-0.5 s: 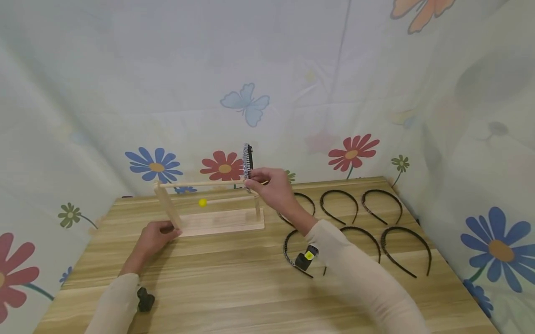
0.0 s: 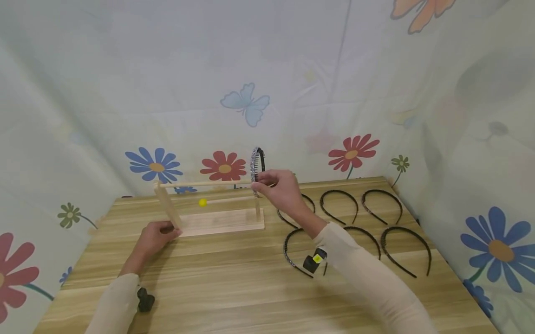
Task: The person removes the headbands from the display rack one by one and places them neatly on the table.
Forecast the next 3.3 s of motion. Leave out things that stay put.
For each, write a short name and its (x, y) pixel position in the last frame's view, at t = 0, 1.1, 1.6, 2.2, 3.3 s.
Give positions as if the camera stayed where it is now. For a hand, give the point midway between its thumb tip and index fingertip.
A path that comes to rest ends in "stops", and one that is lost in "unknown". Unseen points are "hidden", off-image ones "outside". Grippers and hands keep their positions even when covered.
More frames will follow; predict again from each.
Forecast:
black headband with white toothed pattern: (257, 167) (253, 207) (253, 227) (258, 244) (256, 255)
right hand: (248, 182) (237, 216) (234, 233) (234, 244) (232, 251)

